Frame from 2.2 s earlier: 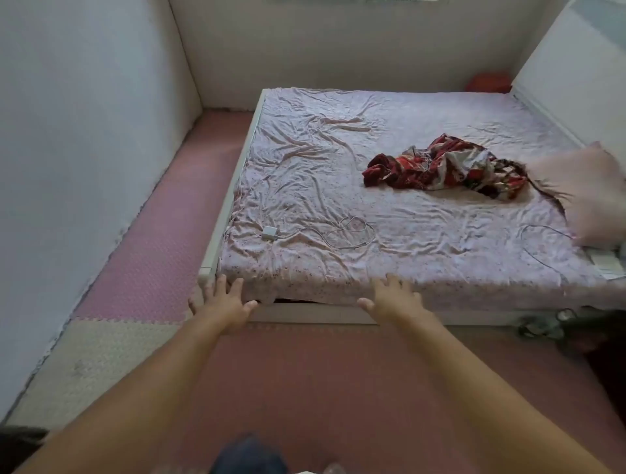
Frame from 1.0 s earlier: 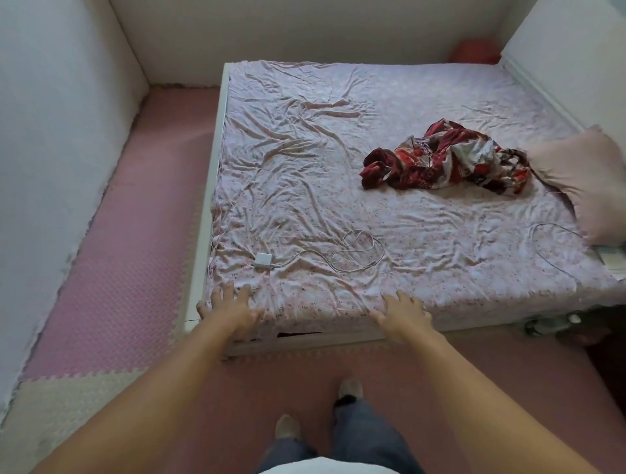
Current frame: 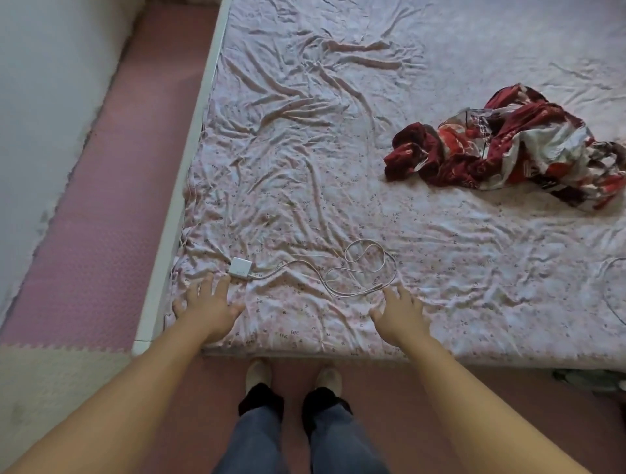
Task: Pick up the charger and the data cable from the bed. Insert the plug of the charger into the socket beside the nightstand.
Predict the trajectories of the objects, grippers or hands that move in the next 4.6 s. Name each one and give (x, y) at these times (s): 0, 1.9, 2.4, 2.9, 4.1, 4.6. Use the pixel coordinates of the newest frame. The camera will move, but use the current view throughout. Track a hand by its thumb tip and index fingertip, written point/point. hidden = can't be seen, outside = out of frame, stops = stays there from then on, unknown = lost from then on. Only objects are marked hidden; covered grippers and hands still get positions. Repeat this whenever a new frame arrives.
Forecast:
white charger block: (240, 268) (239, 267) (240, 267) (243, 263) (357, 290) outside
white data cable: (360, 271) (353, 270) (353, 273) (354, 275) (425, 354) outside
left hand: (243, 297)/(226, 271) (244, 266)/(221, 267) (248, 263)/(232, 271) (251, 262)/(234, 261) (372, 302)/(356, 265) outside
right hand: (372, 307)/(385, 287) (356, 260)/(369, 270) unknown

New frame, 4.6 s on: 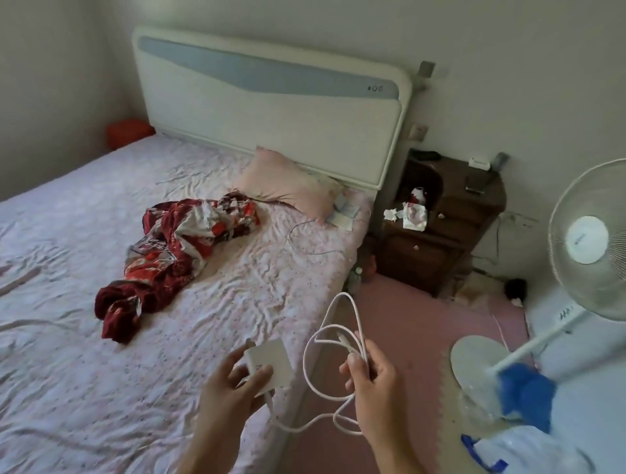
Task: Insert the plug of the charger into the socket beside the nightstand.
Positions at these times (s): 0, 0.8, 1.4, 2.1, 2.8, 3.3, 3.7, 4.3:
white charger block: (268, 366) (415, 274) (425, 223) (433, 187) (455, 164) (451, 149) (444, 136) (444, 130)
white data cable: (333, 371) (499, 309) (486, 254) (478, 207) (490, 179) (480, 158) (470, 140) (467, 136)
left hand: (274, 372)/(259, 345) (416, 275)/(411, 269) (426, 222)/(423, 219) (432, 184)/(430, 183) (456, 161)/(448, 154) (450, 147)/(446, 141) (445, 133)/(438, 130) (444, 127)/(437, 124)
right hand: (353, 355)/(340, 347) (517, 299)/(507, 293) (504, 251)/(498, 239) (493, 205)/(488, 195) (501, 175)/(497, 170) (490, 153)/(489, 151) (480, 136)/(479, 134) (475, 130)/(475, 130)

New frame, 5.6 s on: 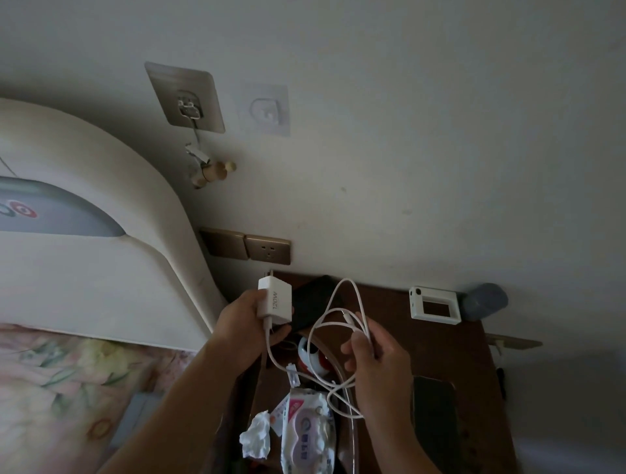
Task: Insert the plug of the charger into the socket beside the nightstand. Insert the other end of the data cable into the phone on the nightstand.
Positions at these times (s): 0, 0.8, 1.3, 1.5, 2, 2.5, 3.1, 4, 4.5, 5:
white charger block: (275, 299) (264, 273) (264, 274) (265, 271) (265, 270) (267, 265) stops
white data cable: (333, 355) (327, 346) (324, 345) (326, 347) (328, 348) (331, 347) (363, 370) (431, 433) (427, 459) outside
left hand: (268, 296)/(269, 293) (264, 267)/(258, 260) (265, 269)/(257, 259) (265, 265)/(258, 258) (265, 262)/(259, 257) (268, 255)/(261, 253) (259, 259)/(255, 268) (292, 399)/(284, 403) (287, 471)/(285, 462) (330, 394)/(323, 397)
right hand: (355, 333)/(353, 312) (349, 330)/(344, 312) (347, 331)/(340, 313) (347, 331)/(341, 314) (350, 331)/(345, 314) (353, 333)/(347, 317) (384, 352)/(382, 338) (456, 422)/(441, 412) (490, 455)/(473, 437) (529, 455)/outside

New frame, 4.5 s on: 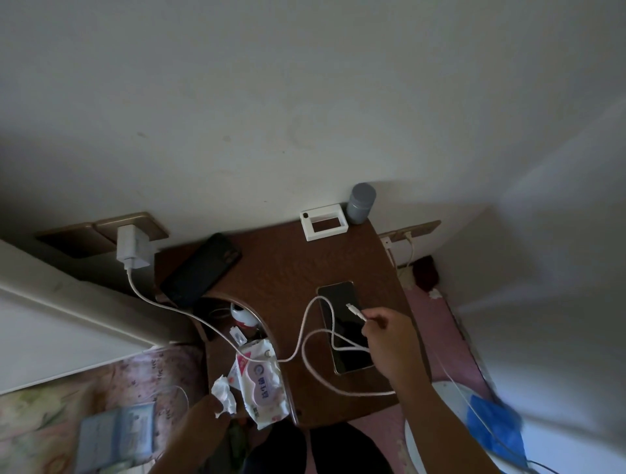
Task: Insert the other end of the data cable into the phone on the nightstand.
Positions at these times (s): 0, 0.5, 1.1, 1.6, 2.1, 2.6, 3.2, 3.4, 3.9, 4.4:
white data cable: (323, 347) (326, 367) (341, 375) (351, 387) (365, 418) (361, 458) (348, 434) (347, 430) (336, 428) (337, 426)
left hand: (228, 412)/(226, 407) (235, 334)/(232, 340) (323, 298)/(321, 282) stops
right hand: (369, 321)/(356, 314) (397, 307)/(395, 325) (414, 361)/(411, 366) (454, 404)/(450, 415) (457, 452)/(455, 465) (385, 413)/(382, 408) (359, 381)/(360, 378) stops

